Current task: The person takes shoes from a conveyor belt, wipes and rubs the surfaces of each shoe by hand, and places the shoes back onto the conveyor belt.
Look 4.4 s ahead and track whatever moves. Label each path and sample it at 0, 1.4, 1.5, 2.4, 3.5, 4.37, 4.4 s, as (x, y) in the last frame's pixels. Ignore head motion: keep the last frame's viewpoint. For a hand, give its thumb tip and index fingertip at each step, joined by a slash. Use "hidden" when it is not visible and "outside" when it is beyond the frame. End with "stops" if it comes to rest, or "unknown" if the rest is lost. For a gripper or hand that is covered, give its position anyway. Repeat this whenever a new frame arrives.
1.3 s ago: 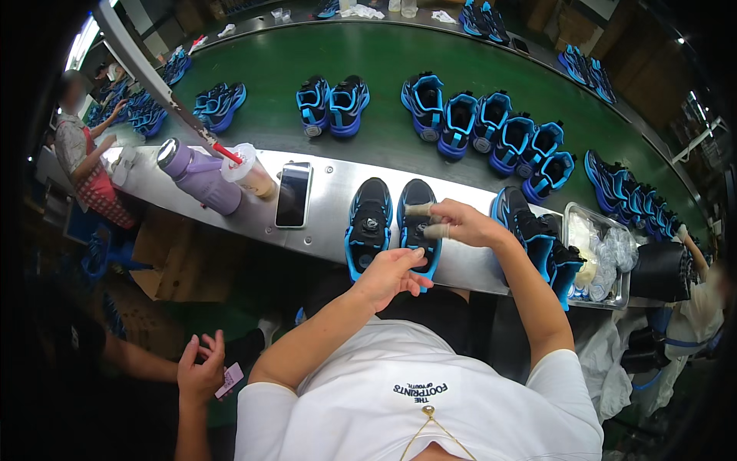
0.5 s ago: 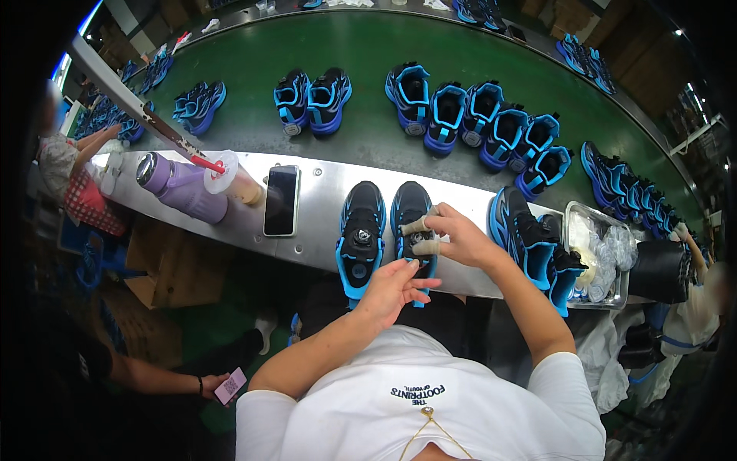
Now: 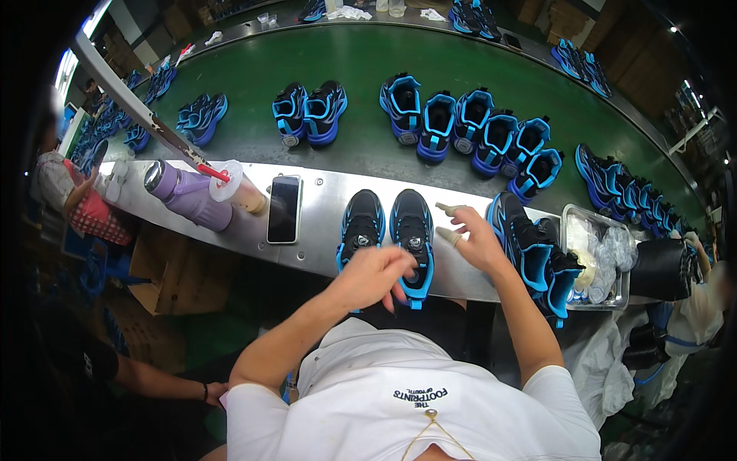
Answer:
black and blue sneaker: (362, 230) (362, 230) (362, 230) (362, 230) (412, 258) (418, 269) (420, 270)
black and blue sneaker: (412, 244) (432, 249) (433, 247) (443, 250) (509, 249) stops
left hand: (410, 261)/(412, 267) (432, 259)/(440, 241) (432, 257)/(443, 241) (454, 255)/(453, 241) (428, 253)/(428, 234) (441, 275)/(438, 253) (440, 275)/(441, 256)
right hand: (441, 227)/(446, 204) (434, 272)/(434, 229) (445, 257)/(444, 222) (458, 246)/(455, 222) (422, 214)/(418, 192) (414, 227)/(409, 202) (416, 227)/(411, 202)

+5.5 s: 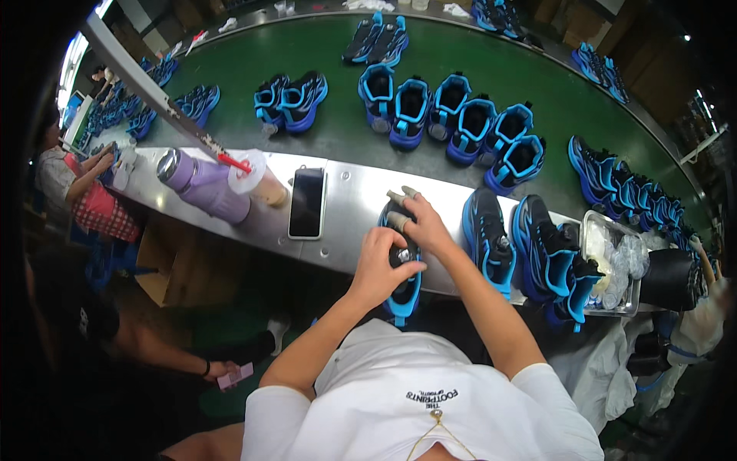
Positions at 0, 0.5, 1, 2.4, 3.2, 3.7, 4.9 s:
black and blue sneaker: (401, 260) (401, 258) (401, 258) (368, 191) (329, 124) (306, 110) (306, 110)
black and blue sneaker: (488, 243) (488, 243) (488, 243) (418, 200) (376, 125) (343, 100) (343, 100)
black and blue sneaker with round tag: (377, 97) (377, 97) (377, 97) (377, 97) (426, 90) (404, 224) (405, 230)
black and blue sneaker: (409, 113) (409, 113) (409, 113) (409, 113) (451, 115) (455, 225) (448, 262)
black and blue sneaker with round tag: (448, 105) (448, 105) (448, 105) (499, 111) (490, 105) (480, 98) (480, 98)
black and blue sneaker: (471, 129) (471, 129) (471, 129) (528, 116) (521, 118) (513, 121) (513, 121)
black and blue sneaker with round tag: (507, 130) (507, 130) (507, 130) (554, 116) (550, 111) (546, 105) (546, 105)
black and blue sneaker: (515, 164) (515, 164) (515, 164) (552, 166) (545, 164) (535, 162) (535, 162)
left hand: (418, 264)/(404, 245) (414, 263)/(408, 248) (405, 264)/(414, 250) (408, 267)/(401, 253) (388, 179)/(371, 171) (399, 160)/(400, 152) (426, 240)/(437, 219)
right hand: (396, 215)/(393, 192) (396, 215)/(393, 193) (405, 216)/(403, 194) (515, 141)/(522, 130) (461, 106)/(465, 109) (435, 279)/(433, 259) (469, 270)/(458, 243)

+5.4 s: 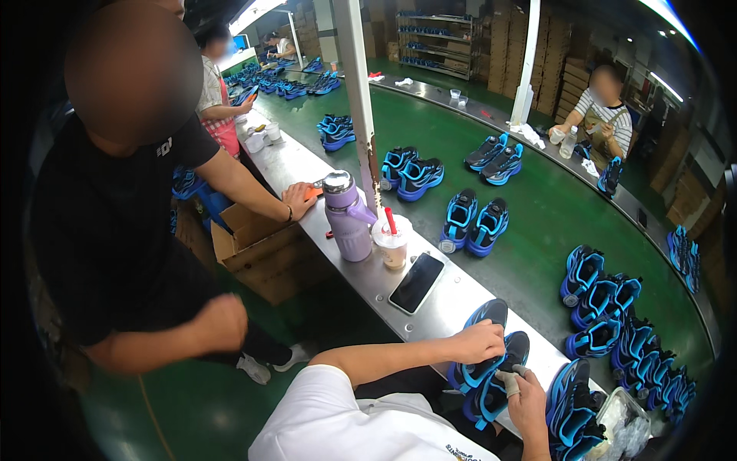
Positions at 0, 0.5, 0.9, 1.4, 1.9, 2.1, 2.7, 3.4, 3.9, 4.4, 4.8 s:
left hand: (499, 351)/(498, 352) (491, 365)/(499, 353) (494, 355)/(497, 347) (499, 396)/(497, 403) (498, 393)/(498, 398) (496, 388)/(495, 397) (499, 386)/(500, 394) (496, 390)/(497, 398) (493, 392)/(493, 403) (500, 388)/(501, 399) (486, 350)/(492, 340)
right hand: (505, 383)/(504, 374) (510, 390)/(504, 374) (501, 387)/(500, 372) (505, 385)/(509, 369) (507, 384)/(508, 365) (505, 382)/(504, 360) (501, 380)/(505, 365) (511, 380)/(510, 365) (498, 387)/(502, 368) (500, 381)/(506, 368) (512, 348)/(515, 338)

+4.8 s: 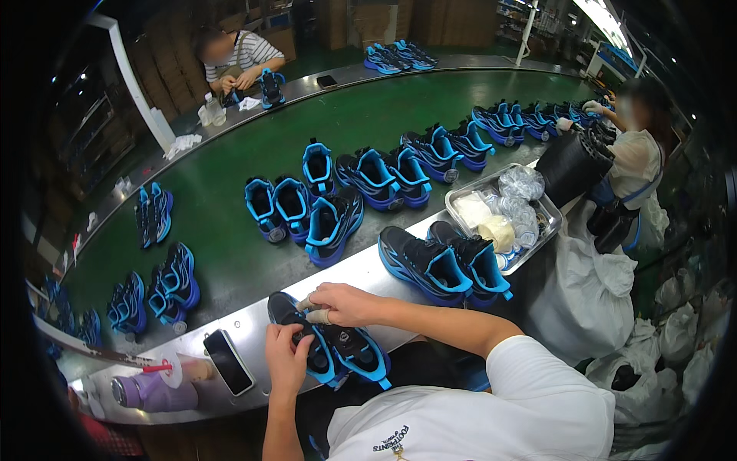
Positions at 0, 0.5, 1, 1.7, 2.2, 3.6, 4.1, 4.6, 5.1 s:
black and blue sneaker with round tag: (301, 337) (299, 335) (298, 333) (293, 335) (304, 339) (272, 348) (286, 357) (291, 354) (293, 354)
left hand: (307, 339)/(299, 329) (309, 333)/(306, 330) (303, 336)/(299, 330) (297, 333)/(293, 322) (316, 331)/(303, 321) (283, 368)/(295, 366) (283, 359)/(275, 345) (286, 363)/(276, 339) (291, 359)/(283, 343)
right hand: (315, 316)/(309, 304) (507, 155)/(494, 143) (481, 190)/(473, 176) (516, 192)/(508, 189) (312, 252)/(301, 244) (272, 356)/(267, 345) (251, 327)/(244, 302) (256, 325)/(246, 302) (261, 322)/(249, 302)

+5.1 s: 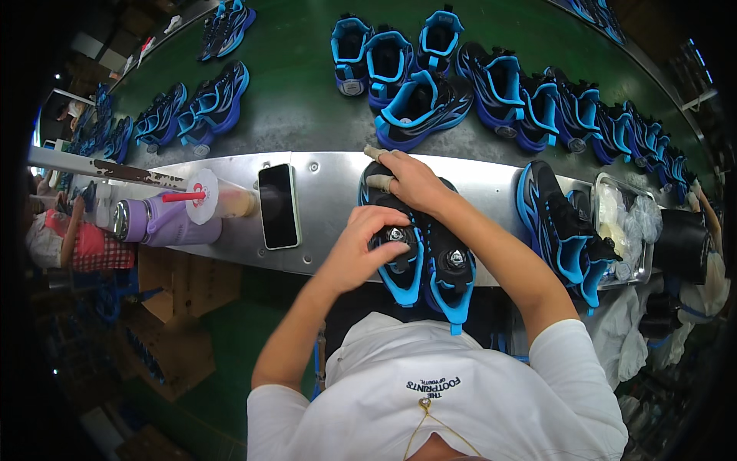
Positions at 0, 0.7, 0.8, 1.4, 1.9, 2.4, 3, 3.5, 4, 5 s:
black and blue sneaker with round tag: (390, 234) (399, 239) (401, 238) (400, 227) (220, 65) (238, 82) stops
black and blue sneaker: (449, 256) (449, 256) (449, 256) (449, 253) (277, 70) stops
black and blue sneaker with round tag: (350, 54) (350, 54) (350, 54) (350, 54) (350, 54) (350, 54) (362, 86) (402, 214) (401, 213) (417, 211)
black and blue sneaker: (388, 69) (388, 69) (388, 69) (388, 69) (388, 69) (388, 69) (401, 122) (460, 237) stops
black and blue sneaker with round tag: (439, 40) (439, 40) (439, 40) (439, 40) (439, 40) (439, 40) (532, 76) stops
black and blue sneaker: (423, 109) (423, 109) (423, 109) (423, 109) (435, 109) (546, 69) (570, 103) stops
black and blue sneaker with round tag: (493, 88) (493, 88) (493, 88) (493, 88) (493, 88) (580, 62) (582, 68) stops
black and blue sneaker: (538, 113) (538, 113) (538, 113) (538, 113) (538, 113) (599, 100) (603, 111) stops
black and blue sneaker with round tag: (575, 111) (575, 111) (575, 111) (575, 111) (575, 111) (623, 115) (624, 128) stops
black and blue sneaker: (611, 133) (611, 133) (611, 133) (611, 133) (611, 133) (625, 154) stops
left hand: (401, 249)/(400, 224) (403, 254)/(417, 238) (404, 254)/(419, 236) (425, 305)/(429, 280) (279, 100)/(267, 84) (328, 58)/(320, 52) (376, 119)/(361, 108) (408, 263)/(400, 234) (398, 234)/(422, 216) (426, 257)/(431, 235)
right hand: (374, 181)/(370, 150) (380, 180)/(376, 152) (385, 177)/(380, 152) (482, 225)/(475, 204) (409, 144)/(426, 106) (523, 68)/(536, 45) (529, 92)/(530, 74) (471, 271)/(449, 236) (456, 249)/(449, 223) (459, 244)/(452, 224)

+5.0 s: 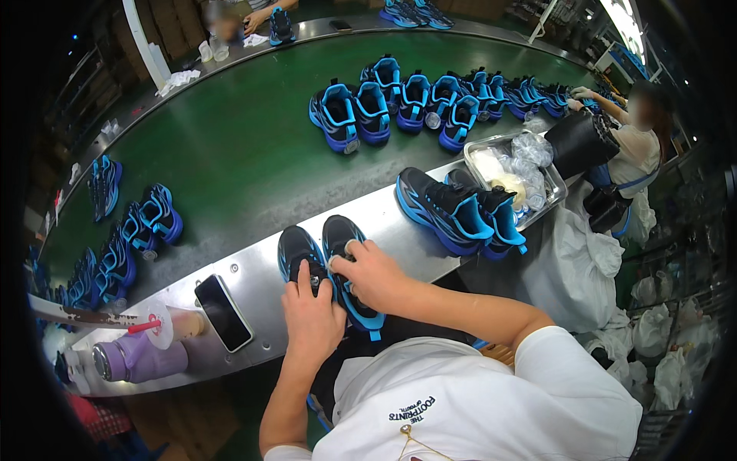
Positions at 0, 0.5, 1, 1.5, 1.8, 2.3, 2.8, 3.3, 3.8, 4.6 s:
black and blue sneaker: (351, 272) (359, 267) (359, 268) (358, 269) (359, 268) (360, 265) (366, 270) stops
left hand: (333, 304)/(326, 285) (347, 292)/(332, 278) (350, 295)/(335, 276) (338, 295)/(326, 277) (339, 296)/(327, 280) (326, 279)/(325, 275) (358, 280)/(355, 266) (390, 293)/(392, 283) (318, 275)/(308, 270) (377, 290)/(387, 286)
right hand: (353, 279)/(335, 266) (391, 272)/(363, 262) (367, 280)/(354, 244) (370, 287)/(351, 272) (367, 295)/(347, 273) (374, 297)/(345, 277) (380, 300)/(365, 259) (397, 292)/(387, 261) (376, 272)/(363, 262) (374, 279)/(336, 271)

